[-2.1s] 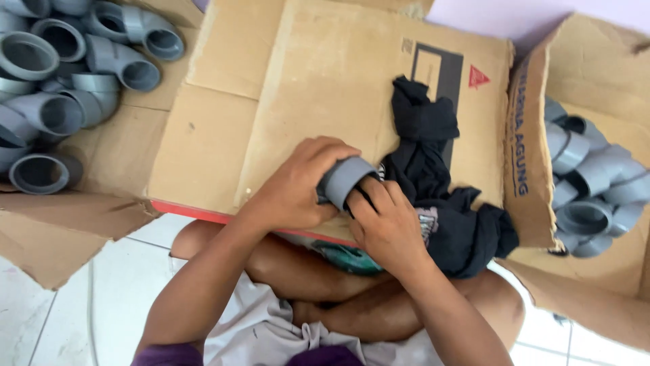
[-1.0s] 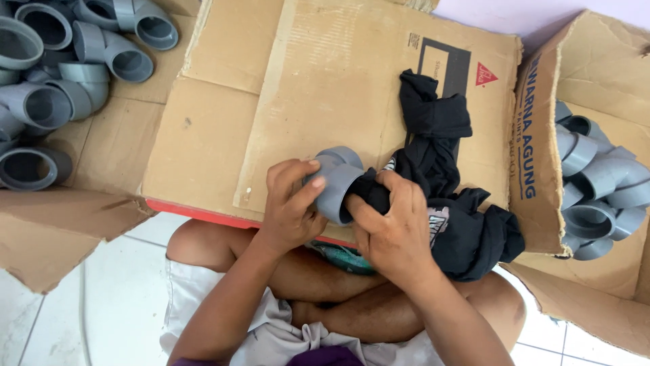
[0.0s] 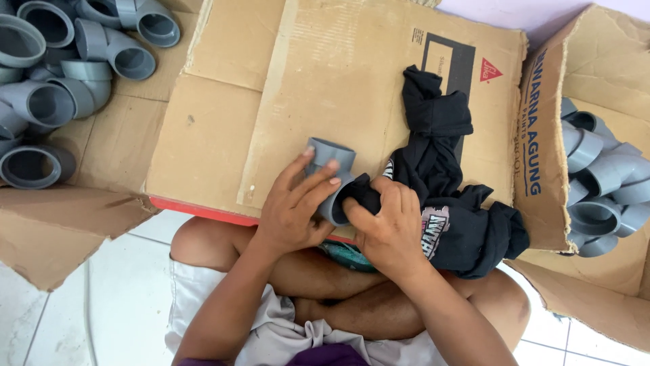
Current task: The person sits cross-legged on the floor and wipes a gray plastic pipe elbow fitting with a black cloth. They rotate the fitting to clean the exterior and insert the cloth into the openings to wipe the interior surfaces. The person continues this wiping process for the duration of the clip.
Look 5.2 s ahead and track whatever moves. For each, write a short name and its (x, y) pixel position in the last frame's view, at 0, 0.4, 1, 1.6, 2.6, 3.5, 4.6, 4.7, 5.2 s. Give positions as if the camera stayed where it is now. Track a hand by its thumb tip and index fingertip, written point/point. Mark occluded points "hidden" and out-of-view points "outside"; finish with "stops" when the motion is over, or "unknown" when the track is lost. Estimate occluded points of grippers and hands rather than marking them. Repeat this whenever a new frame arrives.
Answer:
gray plastic pipe elbow: (331, 177) (326, 179) (325, 177) (330, 174) (341, 183) (342, 182) (342, 176) (349, 171) (348, 172)
black cloth with print: (443, 183) (443, 185) (442, 189) (443, 189) (449, 188) (450, 195) (442, 192) (446, 184) (450, 186)
left hand: (341, 203)/(340, 177) (338, 212)/(349, 185) (342, 211)/(341, 184) (345, 211)/(347, 185) (343, 204)/(343, 172) (343, 200)/(347, 176) (342, 203)/(334, 166) (344, 209)/(336, 163) (339, 204)/(337, 145)
right hand: (366, 205)/(348, 202) (363, 208)/(350, 204) (363, 217)/(351, 197) (370, 213)/(359, 199) (373, 217)/(361, 192) (381, 220)/(367, 198) (368, 214)/(359, 192) (386, 198)/(370, 190) (374, 203)/(367, 190)

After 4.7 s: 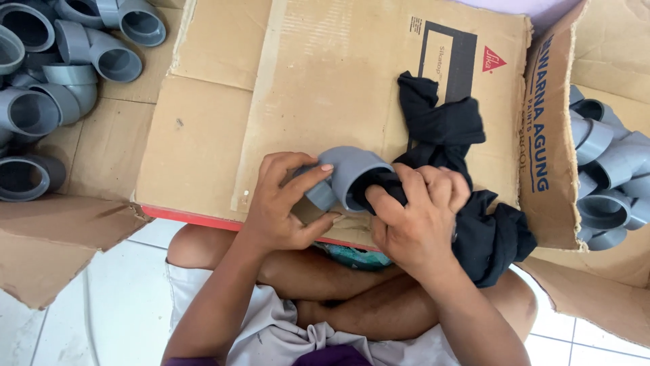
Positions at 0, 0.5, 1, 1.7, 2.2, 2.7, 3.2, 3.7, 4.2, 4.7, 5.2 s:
gray plastic pipe elbow: (346, 175) (345, 176) (339, 186) (342, 186) (331, 182) (324, 187) (319, 188) stops
black cloth with print: (450, 185) (453, 187) (457, 187) (449, 183) (444, 190) (439, 192) (441, 192) (439, 194) (435, 187) (441, 189) (446, 188)
left hand: (343, 215)/(332, 167) (338, 209)/(333, 148) (329, 213)/(347, 158) (352, 217)/(349, 165) (346, 215)/(336, 179) (333, 212)/(330, 189) (340, 225)/(344, 203) (341, 221)/(330, 200) (345, 231)/(323, 199) (344, 229)/(320, 186) (335, 231)/(320, 183)
right hand: (387, 201)/(370, 193) (374, 207)/(367, 194) (367, 204)/(364, 211) (370, 201)/(359, 206) (355, 210)/(345, 208) (351, 221)/(349, 218) (354, 225)/(341, 214) (364, 219)/(341, 204) (370, 218)/(369, 176) (368, 217)/(350, 207) (369, 200)/(369, 170)

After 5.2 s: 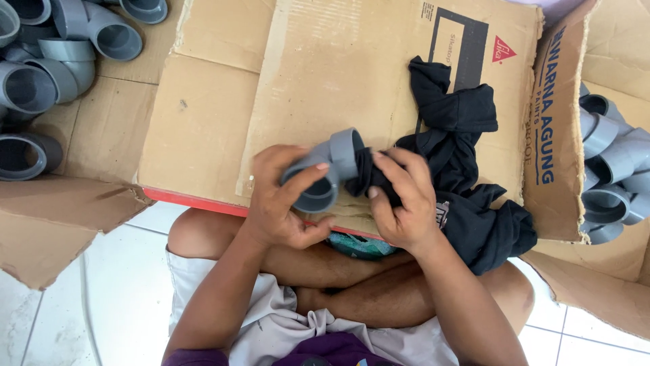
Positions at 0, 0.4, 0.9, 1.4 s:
left hand: (340, 216)/(327, 166) (326, 189)/(312, 157) (343, 202)/(336, 169) (344, 197)/(338, 173)
right hand: (375, 186)/(376, 155) (400, 178)/(392, 165) (354, 201)/(356, 187) (366, 183)/(354, 168)

